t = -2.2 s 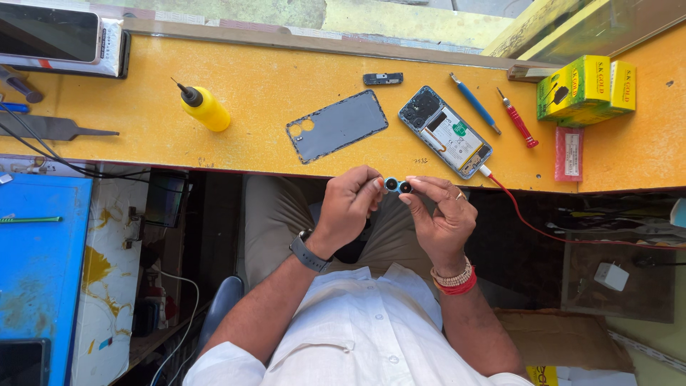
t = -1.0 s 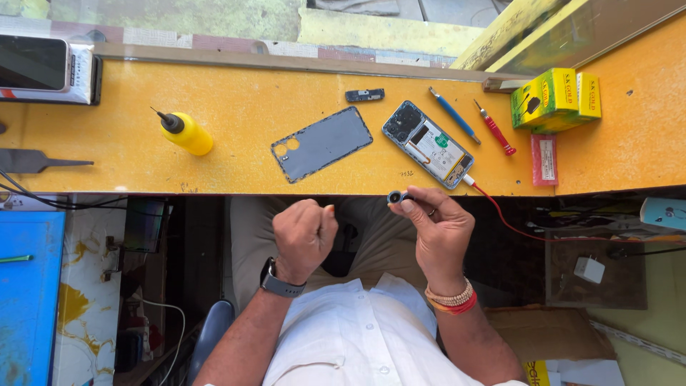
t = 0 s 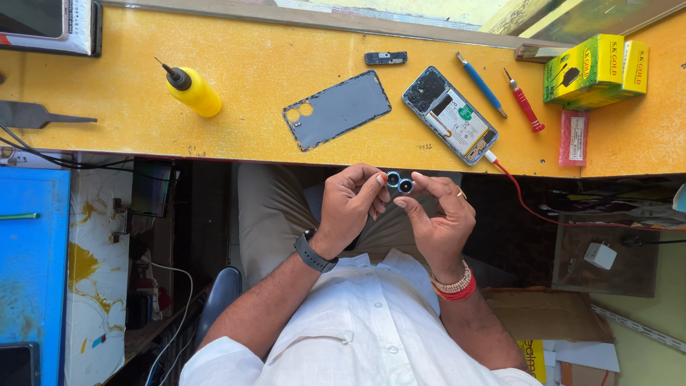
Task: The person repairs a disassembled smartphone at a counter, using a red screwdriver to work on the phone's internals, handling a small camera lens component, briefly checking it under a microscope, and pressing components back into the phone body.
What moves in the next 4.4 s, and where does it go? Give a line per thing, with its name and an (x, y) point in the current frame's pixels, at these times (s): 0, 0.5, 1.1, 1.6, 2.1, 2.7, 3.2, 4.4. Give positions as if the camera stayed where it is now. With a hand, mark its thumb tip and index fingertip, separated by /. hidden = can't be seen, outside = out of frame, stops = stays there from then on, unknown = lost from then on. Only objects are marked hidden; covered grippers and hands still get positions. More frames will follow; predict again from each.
dual-ring camera lens cover: (399, 182) (401, 179) (428, 111) (426, 113) (431, 116) (423, 119) (423, 120) (433, 119)
left hand: (381, 177)/(386, 183) (384, 172)/(389, 179) (351, 195)/(346, 197) (374, 154)/(378, 142) (403, 128)/(425, 102) (398, 127)/(419, 103) (398, 130)/(419, 105) (413, 127)/(423, 97)
right hand: (395, 199)/(416, 176) (401, 189)/(417, 176) (430, 122)/(431, 114) (429, 127)/(426, 117) (439, 136)/(432, 118) (435, 148)/(427, 126) (433, 146)/(427, 126) (449, 116)/(447, 123)

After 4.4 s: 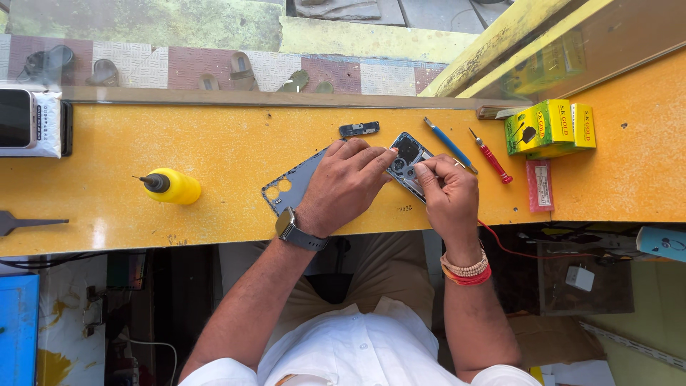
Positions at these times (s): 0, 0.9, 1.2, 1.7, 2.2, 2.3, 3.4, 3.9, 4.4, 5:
dual-ring camera lens cover: (404, 168) (404, 174) (402, 175) (411, 180) (427, 181) stops
left hand: (387, 179)/(393, 152) (394, 186)/(392, 165) (394, 187)/(392, 166) (391, 193)/(392, 166) (391, 192)/(390, 168) (392, 192)/(389, 168) (393, 193)/(392, 171) (387, 181)/(390, 172) (381, 164)/(378, 161) (388, 181)/(391, 170)
right hand: (419, 165)/(417, 171) (422, 170)/(413, 175) (421, 176)/(416, 177) (426, 181)/(425, 186) (444, 180)/(442, 187) (443, 179)/(442, 187) (436, 183)/(435, 188) stops

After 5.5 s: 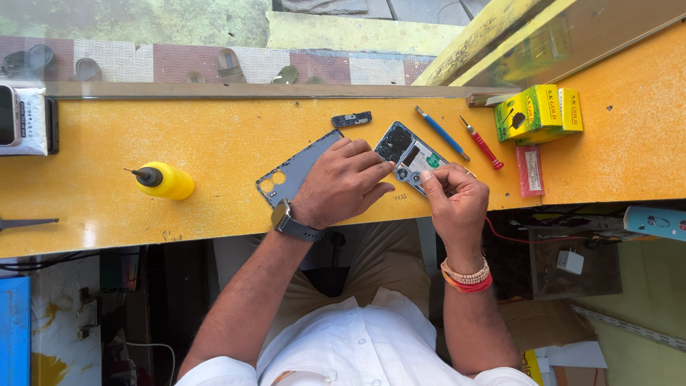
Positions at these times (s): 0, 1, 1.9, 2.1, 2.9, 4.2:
dual-ring camera lens cover: (408, 176) (399, 183) (398, 171) (398, 170) (408, 169) (388, 154)
left hand: (389, 188)/(389, 168) (386, 197)/(385, 176) (386, 178)/(381, 173) (384, 177)/(381, 171) (372, 166)/(371, 163) (362, 163)/(373, 139)
right hand: (425, 174)/(425, 179) (416, 181)/(416, 184) (411, 172)/(409, 168) (411, 173)/(409, 168) (412, 182)/(416, 170) (392, 168)/(385, 156)

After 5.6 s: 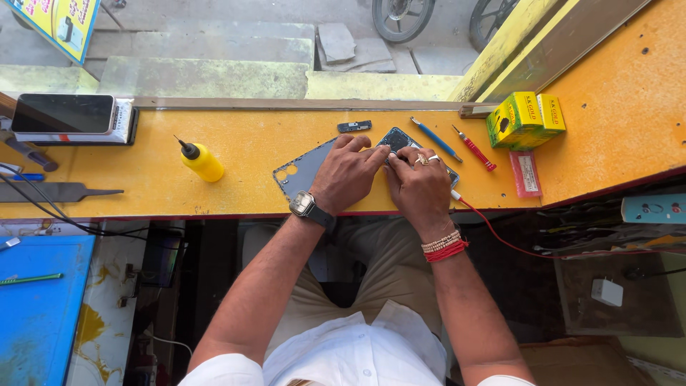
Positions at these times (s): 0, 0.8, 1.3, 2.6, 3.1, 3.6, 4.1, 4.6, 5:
grey phone back cover: (308, 170) (308, 170) (308, 170) (308, 170) (308, 170) (308, 170) (308, 170) (308, 170) (301, 195)
left hand: (376, 163)/(387, 146) (383, 170)/(392, 155) (387, 171)/(395, 158) (392, 180)/(397, 166) (336, 301)/(340, 288) (315, 301)/(316, 297) (318, 312)/(318, 304) (323, 308)/(320, 301) (323, 303)/(322, 302)
right hand: (387, 166)/(391, 158) (400, 174)/(402, 158) (402, 175)/(398, 162) (399, 172)/(401, 167) (389, 173)/(397, 161) (392, 170)/(400, 158) (323, 251)/(325, 241) (324, 225)/(331, 194) (323, 216)/(321, 212)

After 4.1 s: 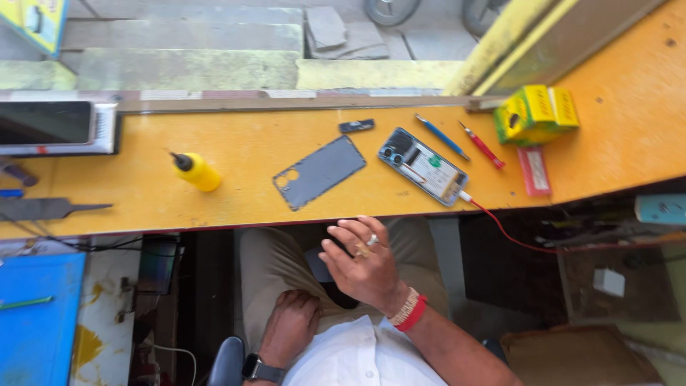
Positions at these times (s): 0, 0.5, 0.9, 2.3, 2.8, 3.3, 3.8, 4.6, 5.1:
grey phone back cover: (319, 172) (319, 172) (310, 196) hidden hidden hidden (319, 152) stops
small crumpled glue tube: hidden hidden hidden outside outside outside (250, 286) (353, 263) (352, 268)
left hand: (320, 310)/(319, 302) (324, 306)/(321, 299) (324, 302)/(323, 300) outside outside outside (259, 279)/(252, 270) (343, 259)/(355, 253) (346, 264)/(352, 264)
right hand: (324, 253)/(326, 242) (324, 225)/(330, 193) (323, 216)/(320, 212) unknown

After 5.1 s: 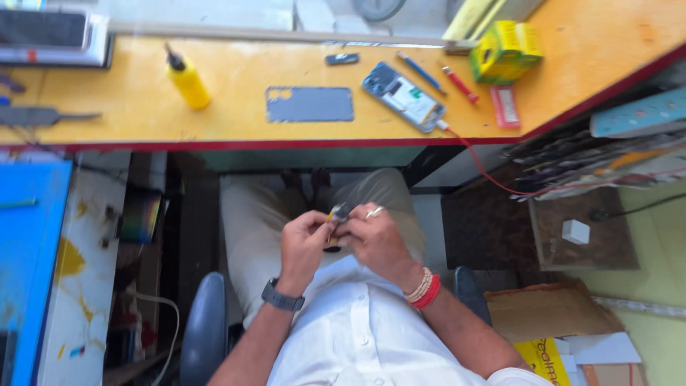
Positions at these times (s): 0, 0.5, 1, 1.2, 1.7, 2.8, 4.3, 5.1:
small crumpled glue tube: (338, 219) (340, 219) (342, 223) (344, 224) (346, 232) (359, 223) (362, 183) (384, 187)
left hand: (332, 219)/(337, 220) (335, 215)/(339, 216) (337, 217)/(341, 220) (341, 219)/(344, 220) (344, 227)/(349, 226) (353, 230)/(360, 236) (361, 196)/(370, 197) (389, 205)/(382, 195)
right hand: (341, 241)/(340, 234) (348, 241)/(350, 239) (349, 243)/(348, 240) (351, 240)/(351, 237) (350, 234)/(352, 223) (366, 233)/(366, 229) (376, 192)/(375, 187) (395, 209)/(393, 179)

